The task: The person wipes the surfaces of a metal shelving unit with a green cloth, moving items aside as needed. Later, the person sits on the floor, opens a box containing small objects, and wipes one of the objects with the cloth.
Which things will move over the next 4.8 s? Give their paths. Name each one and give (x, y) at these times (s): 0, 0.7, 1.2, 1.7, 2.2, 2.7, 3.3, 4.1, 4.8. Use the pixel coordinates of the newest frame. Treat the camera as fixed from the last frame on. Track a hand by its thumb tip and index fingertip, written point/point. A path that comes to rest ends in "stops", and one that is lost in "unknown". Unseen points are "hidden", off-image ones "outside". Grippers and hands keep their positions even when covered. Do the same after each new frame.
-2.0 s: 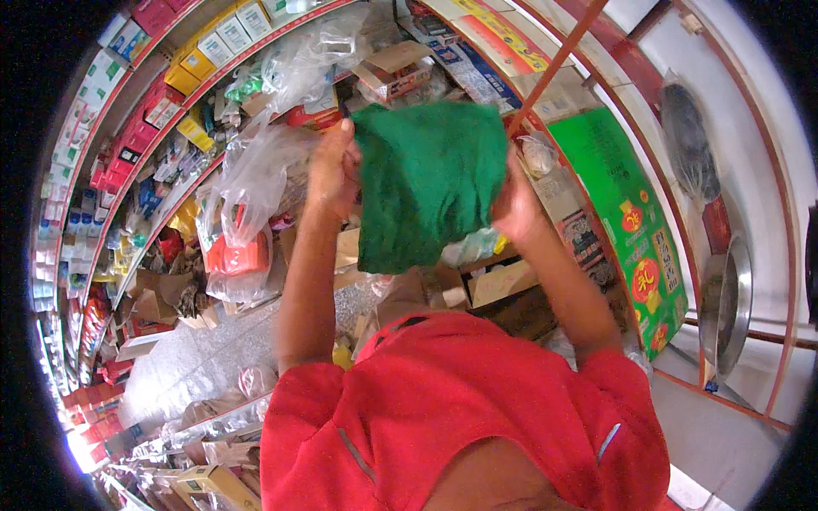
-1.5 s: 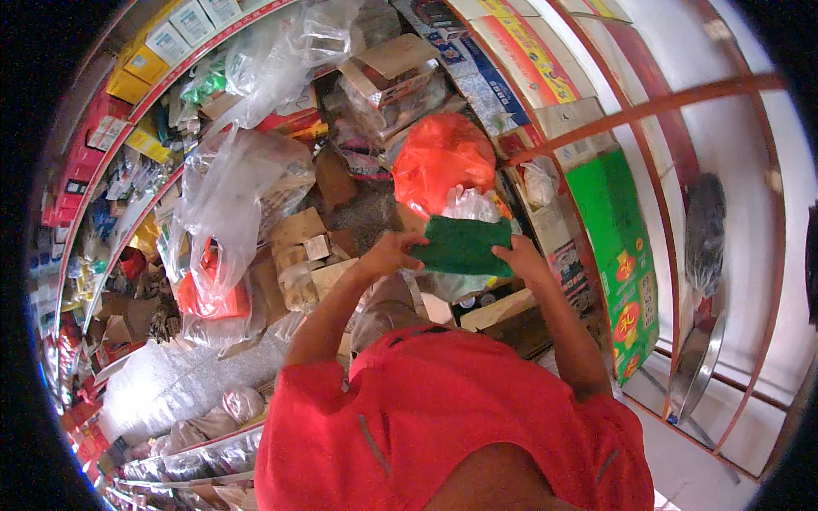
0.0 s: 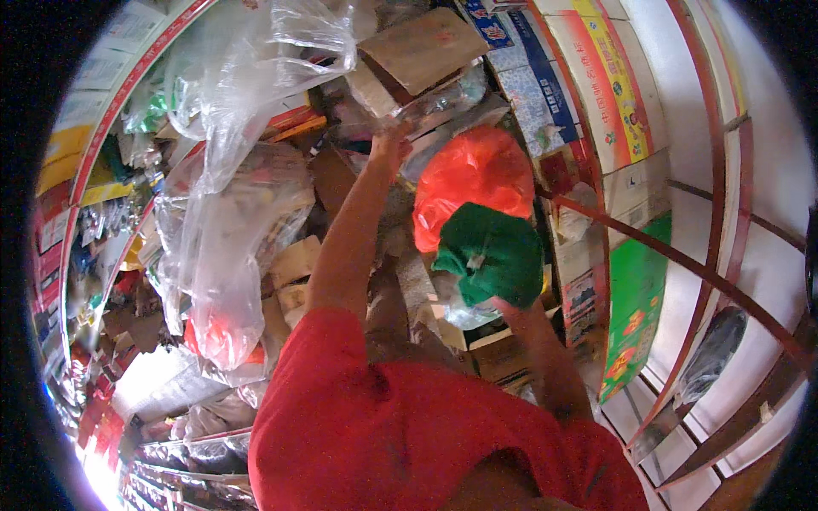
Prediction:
green cloth: (493, 255) (525, 247) (632, 283) (585, 404) (581, 449) (579, 445) (540, 487) outside outside
white BOND super glue cardboard box: (417, 64) (417, 66) (441, 172) (546, 369) (560, 434) (558, 450) (549, 486) (503, 510) (511, 510)
left hand: (407, 120)/(405, 123) (393, 111)/(393, 109) (371, 214)/(381, 197) (480, 370)/(492, 352) (554, 422)/(553, 410) (554, 427)/(550, 422) (554, 457)/(552, 460) (521, 487)/(518, 485) (524, 492)/(520, 489)
right hand: (482, 269)/(486, 247) (510, 248)/(516, 227) (615, 274)/(628, 247) (600, 410)/(610, 381) (584, 446)/(601, 441) (567, 443)/(580, 435) (529, 483)/(544, 481) outside (493, 510)/(498, 510)

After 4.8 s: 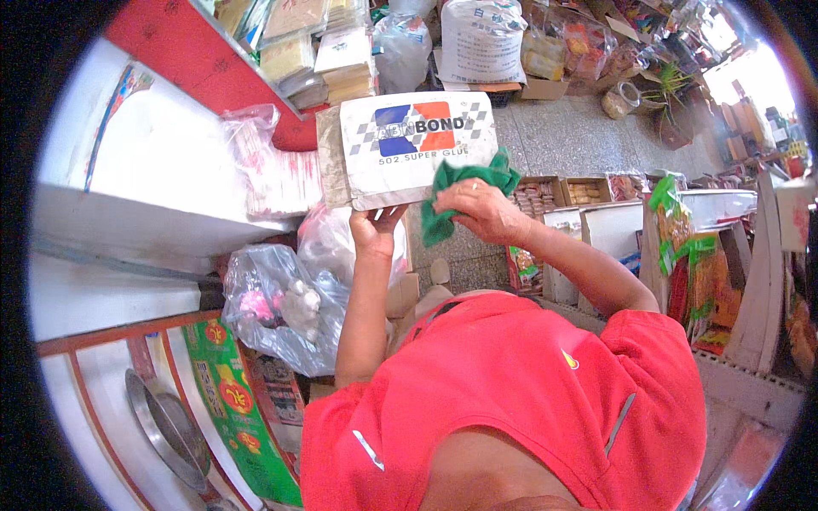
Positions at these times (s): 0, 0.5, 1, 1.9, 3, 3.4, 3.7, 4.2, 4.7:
green cloth: (467, 189) (536, 103) (533, 23) (613, 25) (707, 139) (730, 121) (741, 138) (746, 168) (762, 165)
white BOND super glue cardboard box: (409, 149) (419, 63) (502, 27) (628, 46) (690, 84) (709, 107) (728, 116) (738, 135) (749, 138)
left hand: (365, 193)/(373, 184) (377, 106)/(378, 104) (464, 42)/(470, 42) (590, 27)/(594, 32) (669, 60)/(670, 64) (694, 81)/(694, 90) (709, 96)/(709, 102) (728, 114)/(727, 118) (737, 121)/(736, 123)
right hand: (455, 221)/(444, 209) (550, 86)/(543, 87) (533, 13)/(539, 4) (606, 33)/(616, 22) (720, 146)/(716, 147) (734, 127)/(734, 126) (742, 139)/(744, 139) (747, 164)/(749, 169) (769, 166)/(766, 170)

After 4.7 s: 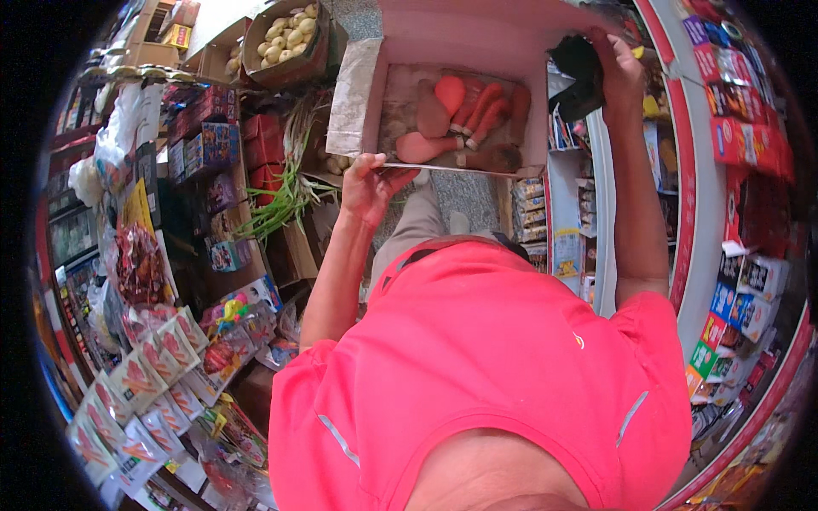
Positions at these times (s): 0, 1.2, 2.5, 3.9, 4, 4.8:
green cloth: (576, 77) outside outside outside outside hidden
white BOND super glue cardboard box: (447, 105) outside outside (149, 12) (149, 12) outside
red bottle with white cap and green-yellow label: (492, 158) outside outside hidden hidden hidden
left hand: (376, 154)/(385, 156) outside outside (147, 20)/(149, 20) (147, 20)/(148, 20) (151, 12)/(153, 12)

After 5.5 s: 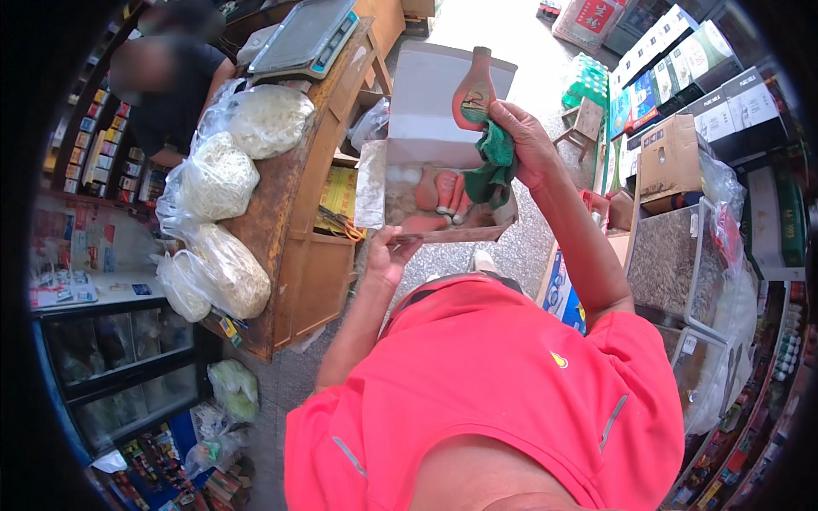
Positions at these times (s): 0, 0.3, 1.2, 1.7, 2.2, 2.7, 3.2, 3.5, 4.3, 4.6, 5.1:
green cloth: (492, 166) (504, 148) (513, 146) (512, 156) (566, 178) (582, 185) (621, 116) (615, 90) (566, 10) (546, 13) (516, 28)
white BOND super glue cardboard box: (437, 185) (444, 167) (455, 167) (447, 167) (449, 167) (450, 153) (482, 83) (507, 62) (508, 20) (501, 28) (488, 71)
red bottle with white cap and green-yellow label: (474, 93) (486, 78) (519, 86) (518, 95) (587, 123) (604, 145) (635, 89) (625, 69) outside (536, 3) (503, 22)
left hand: (394, 229)/(396, 233) (400, 207)/(403, 212) (409, 201)/(410, 207) (404, 204)/(407, 209) (401, 199)/(402, 205) (408, 176)/(409, 181) (455, 91)/(457, 94) (485, 65)/(484, 68) (496, 24)/(495, 26) (495, 35)/(493, 37) (496, 79)/(489, 83)
right hand: (495, 104)/(476, 107) (509, 87)/(489, 92) (522, 98)/(513, 96) (522, 108)/(512, 105) (583, 138)/(580, 130) (599, 155)/(597, 150) (633, 96)/(631, 93) (623, 74)/(622, 73) (565, 0)/(563, 2) (539, 3)/(536, 7) (507, 22)/(505, 26)

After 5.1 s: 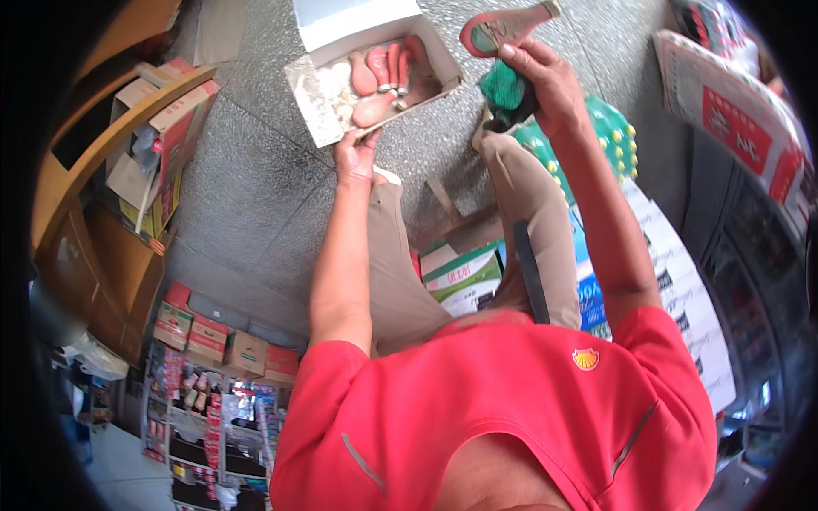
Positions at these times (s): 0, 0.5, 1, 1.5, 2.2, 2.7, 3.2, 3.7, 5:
green cloth: (506, 93) (413, 90) (402, 101) (422, 181) (366, 105) (306, 179) (325, 111) (322, 153) (352, 111)
white BOND super glue cardboard box: (376, 79) (368, 82) (366, 83) (367, 113) stops
red bottle with white cap and green-yellow label: (504, 28) (401, 59) (370, 73) (374, 169) (315, 141) (309, 152) (306, 177) (312, 145) (335, 153)
left hand: (358, 130)/(353, 113) (370, 128)/(371, 120) (361, 126)/(362, 123) (352, 200)/(364, 171) (326, 165)/(319, 138) (327, 180)/(315, 151) (314, 204)/(306, 162) (337, 166)/(306, 146) (344, 161)/(328, 151)
right hand: (502, 50)/(497, 40) (401, 70)/(401, 68) (380, 84)/(378, 81) (393, 177)/(378, 170) (363, 74)/(349, 87) (325, 186)/(308, 182) (325, 100)/(319, 90) (326, 183)/(305, 132) (330, 98)/(337, 100)

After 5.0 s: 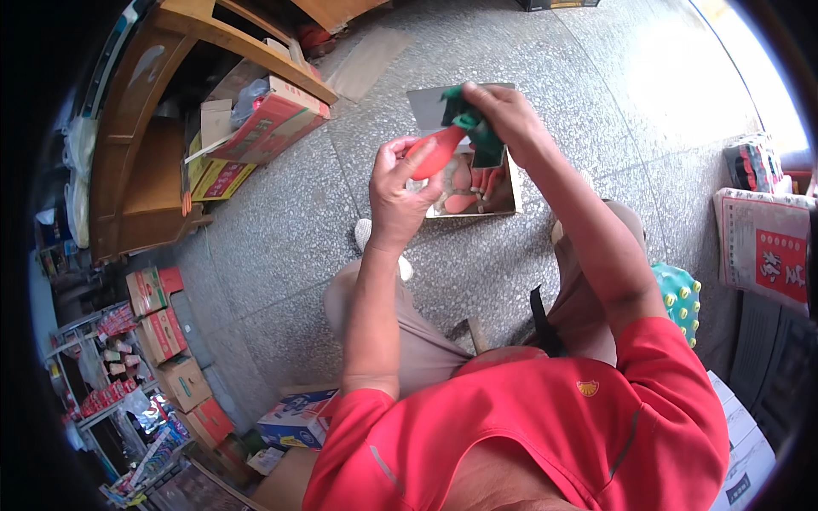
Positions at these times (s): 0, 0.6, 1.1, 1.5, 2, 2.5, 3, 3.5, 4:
green cloth: (473, 124) (445, 104) (431, 155) (444, 143) (392, 154) (457, 136) (444, 134) (464, 107) (472, 116)
red bottle with white cap and green-yellow label: (435, 151) (425, 128) (438, 184) (435, 181) (409, 164) (383, 149) (403, 140) (398, 137) (424, 144)
left hand: (437, 171)/(430, 139) (400, 145)/(422, 129) (423, 151)/(417, 138) (392, 148)/(400, 141) (386, 146)/(378, 137) (328, 152)/(339, 141) (384, 140)/(388, 132) (378, 144)/(372, 130) (404, 159)/(393, 136)
right hand: (465, 87)/(462, 110) (435, 129)/(435, 91) (426, 190)/(434, 154) (417, 150)/(427, 143) (407, 178)/(399, 121) (460, 99)/(438, 119) (425, 151)/(430, 145) (453, 102)/(448, 105) (462, 96)/(465, 111)

